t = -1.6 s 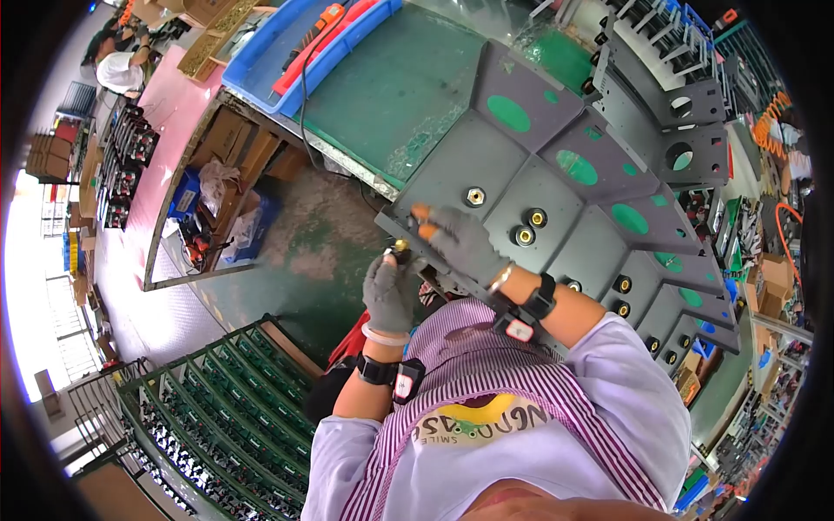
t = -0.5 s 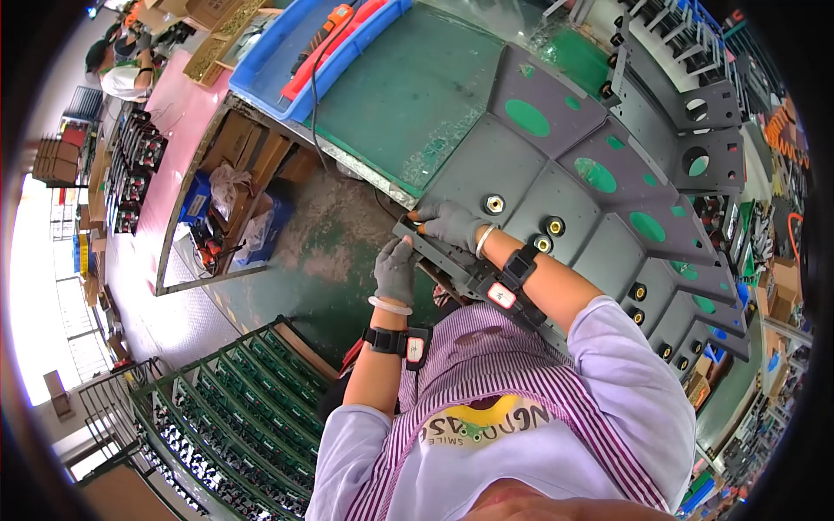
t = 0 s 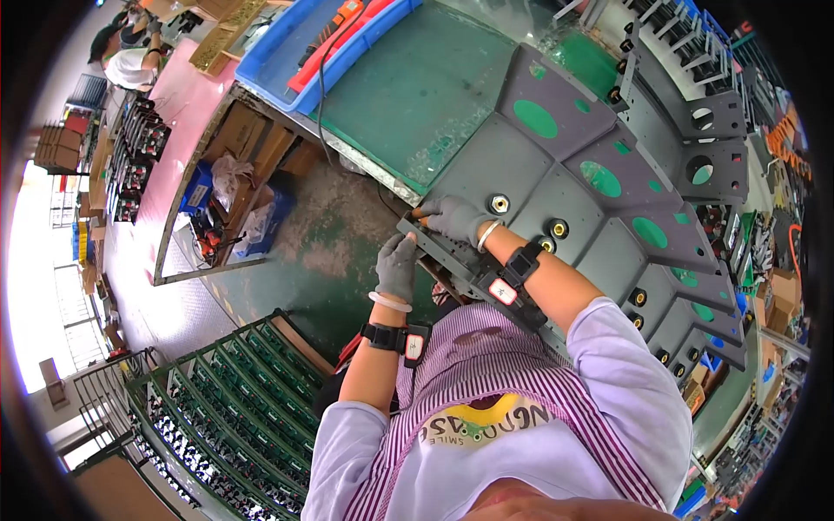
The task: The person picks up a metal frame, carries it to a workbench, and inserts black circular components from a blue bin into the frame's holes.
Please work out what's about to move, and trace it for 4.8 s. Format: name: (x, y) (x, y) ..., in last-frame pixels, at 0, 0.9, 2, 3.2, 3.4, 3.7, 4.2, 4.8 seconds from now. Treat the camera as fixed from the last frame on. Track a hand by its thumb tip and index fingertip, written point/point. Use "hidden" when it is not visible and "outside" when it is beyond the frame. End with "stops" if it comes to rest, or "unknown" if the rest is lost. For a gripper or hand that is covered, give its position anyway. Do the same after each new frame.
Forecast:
black round foot with brass bolt: (499, 204) (484, 197) (496, 261) (483, 265) (477, 273) (468, 274) (450, 264) (454, 264)
left hand: (410, 234)/(414, 231) (412, 233)/(417, 230) (504, 287)/(496, 277) (462, 275)/(486, 271) (461, 275)/(487, 266) (459, 282)/(476, 272) (463, 277)/(459, 267) (462, 269)/(460, 260)
right hand: (427, 224)/(420, 214) (466, 194)/(471, 203) (505, 240)/(494, 252) (502, 285)/(492, 257) (498, 285)/(487, 254) (495, 275)/(485, 247) (476, 248)/(467, 239) (475, 251)/(464, 241)

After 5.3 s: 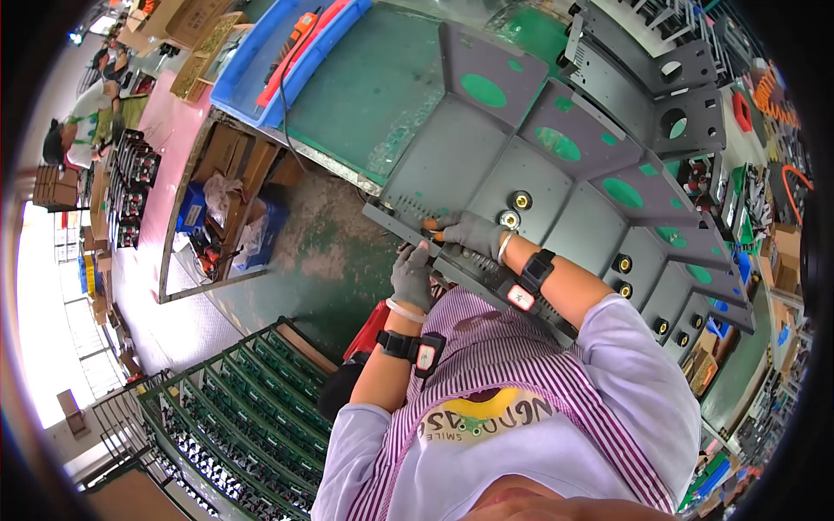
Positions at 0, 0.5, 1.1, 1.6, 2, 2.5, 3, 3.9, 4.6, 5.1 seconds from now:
black round foot with brass bolt: (509, 219) (509, 219) (509, 219) (509, 219) (509, 219) (516, 236) (500, 289) (477, 298) (481, 300) (472, 305)
left hand: (422, 241)/(430, 242) (421, 244)/(429, 246) (419, 243)/(429, 244) (422, 245)/(430, 244) (418, 241)/(430, 244) (483, 268)/(481, 268) (495, 301)/(506, 289) (463, 297)/(481, 288) (464, 300)/(479, 291) (453, 303)/(473, 291)
right hand: (438, 236)/(428, 230) (435, 235)/(426, 228) (440, 229)/(428, 227) (425, 199)/(448, 227) (486, 186)/(490, 198) (516, 244)/(515, 221) (503, 286)/(512, 266) (493, 302)/(482, 277) (495, 302)/(478, 283) (490, 309)/(471, 287)

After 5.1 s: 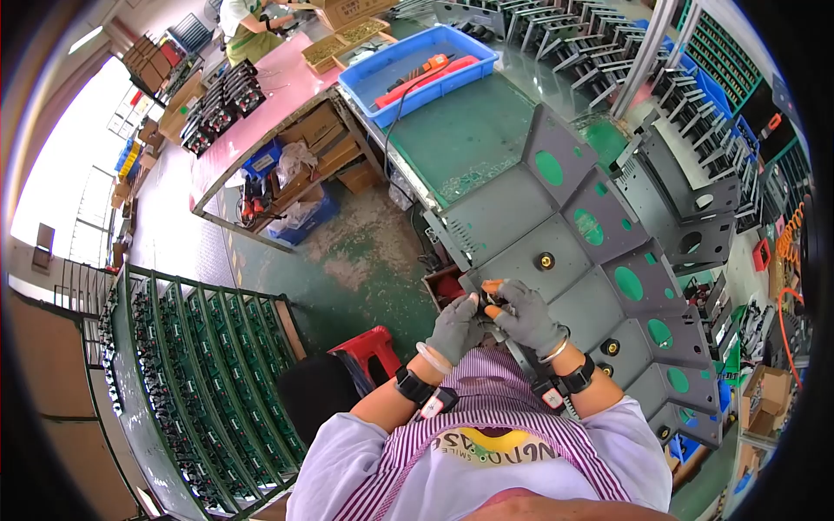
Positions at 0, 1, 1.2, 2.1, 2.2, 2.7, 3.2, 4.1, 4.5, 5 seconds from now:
black round foot with brass bolt: (485, 302) (459, 300) (459, 300) hidden hidden hidden hidden hidden hidden hidden
black round foot with brass bolt: (545, 260) (545, 260) (545, 260) (545, 260) (545, 260) (545, 260) (545, 260) (548, 260) (512, 294) (482, 301)
left hand: (471, 296)/(488, 295) (454, 303)/(461, 302) (456, 298)/(460, 297) (469, 290)/(468, 293) (468, 288)/(468, 291) (470, 287)/(474, 288) (468, 290)/(472, 290) (469, 294)/(465, 290) (500, 314)/(506, 301) (472, 303)/(484, 305)
right hand: (498, 309)/(491, 285) (511, 285)/(504, 274) (492, 278)/(485, 271) (479, 283)/(474, 278) (479, 280)/(474, 279) (479, 284)/(475, 284) (484, 281)/(480, 277) (549, 268)/(558, 247) (508, 311)/(503, 289) (481, 295)/(489, 290)

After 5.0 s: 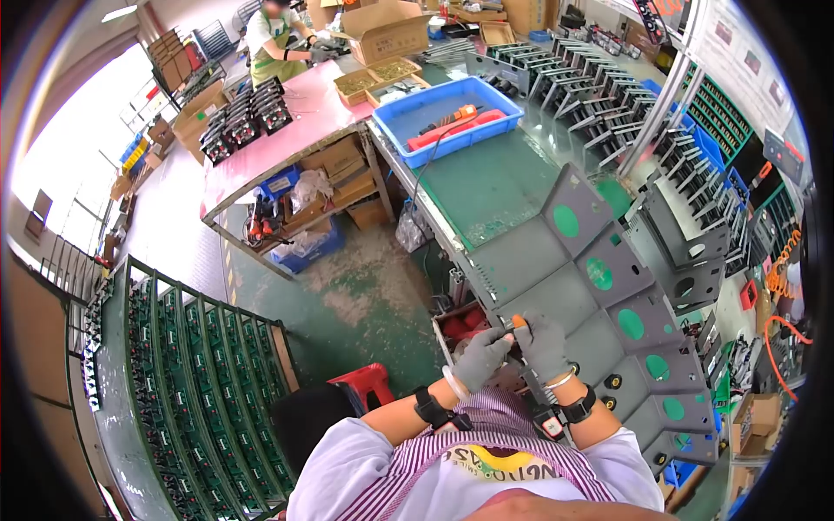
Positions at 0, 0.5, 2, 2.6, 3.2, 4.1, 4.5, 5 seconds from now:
black round foot with brass bolt: (512, 335) (492, 347) (549, 369) hidden hidden hidden hidden hidden
left hand: (506, 336)/(514, 338) (482, 340)/(498, 342) (541, 367)/(549, 361) (513, 377)/(514, 365) (514, 356)/(515, 358) (520, 357)/(521, 356) (518, 358)/(517, 353) (514, 359)/(514, 358)
right hand: (517, 328)/(523, 324) (509, 350)/(509, 337) (567, 370)/(568, 352) (533, 352)/(525, 346) (529, 357)/(523, 347) (527, 353)/(519, 349) (531, 355)/(526, 344) (533, 354)/(527, 351)

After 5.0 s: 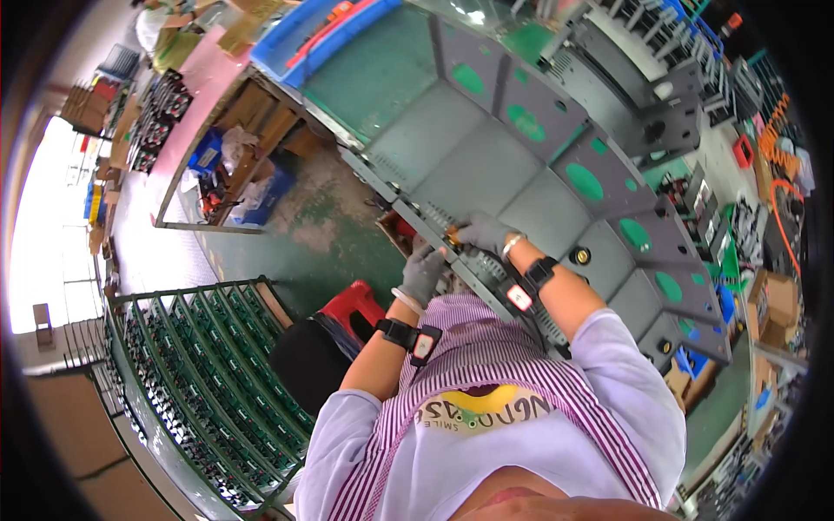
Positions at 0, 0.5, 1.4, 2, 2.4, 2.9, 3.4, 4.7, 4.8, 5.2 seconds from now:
black round foot with brass bolt: (537, 271) (537, 271) (537, 271) (537, 271) (537, 271) (537, 271) (537, 271) (504, 280) (506, 284) (494, 291)
left hand: (440, 250)/(444, 247) (440, 249)/(448, 247) (440, 249)/(446, 249) (440, 249)/(444, 245) (444, 255)/(430, 246) (483, 323)/(489, 306) (447, 347)/(445, 319) (512, 312)/(510, 304) (510, 318)/(518, 310) (476, 316)/(501, 305)
right hand: (456, 240)/(451, 237) (459, 239)/(451, 235) (452, 234)/(455, 234) (447, 221)/(463, 243) (488, 206)/(470, 215) (477, 342)/(459, 292) (465, 369)/(442, 343) (511, 315)/(518, 284) (519, 316)/(523, 293) (521, 303)/(520, 284)

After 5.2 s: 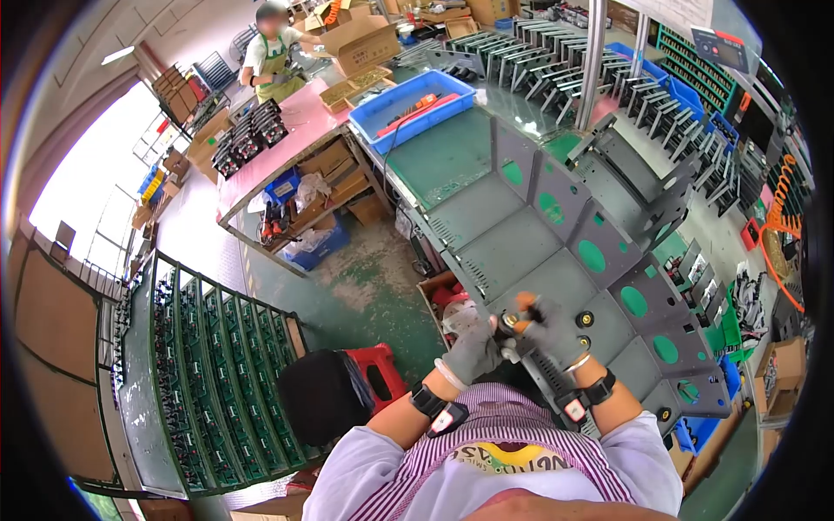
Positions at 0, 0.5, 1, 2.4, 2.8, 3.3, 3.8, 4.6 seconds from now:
black round foot with brass bolt: (507, 322) (503, 330) (499, 327) hidden (480, 312) (481, 311) hidden hidden
left hand: (490, 317)/(510, 316) (490, 323)/(506, 322) (485, 322)/(502, 320) (478, 319)/(486, 318) stops
right hand: (527, 320)/(527, 306) (511, 332)/(505, 316) (508, 328)/(507, 312) (494, 310)/(493, 306) (493, 310)/(490, 308) (491, 310)/(486, 307) (496, 308)/(490, 306) (500, 311)/(492, 305)

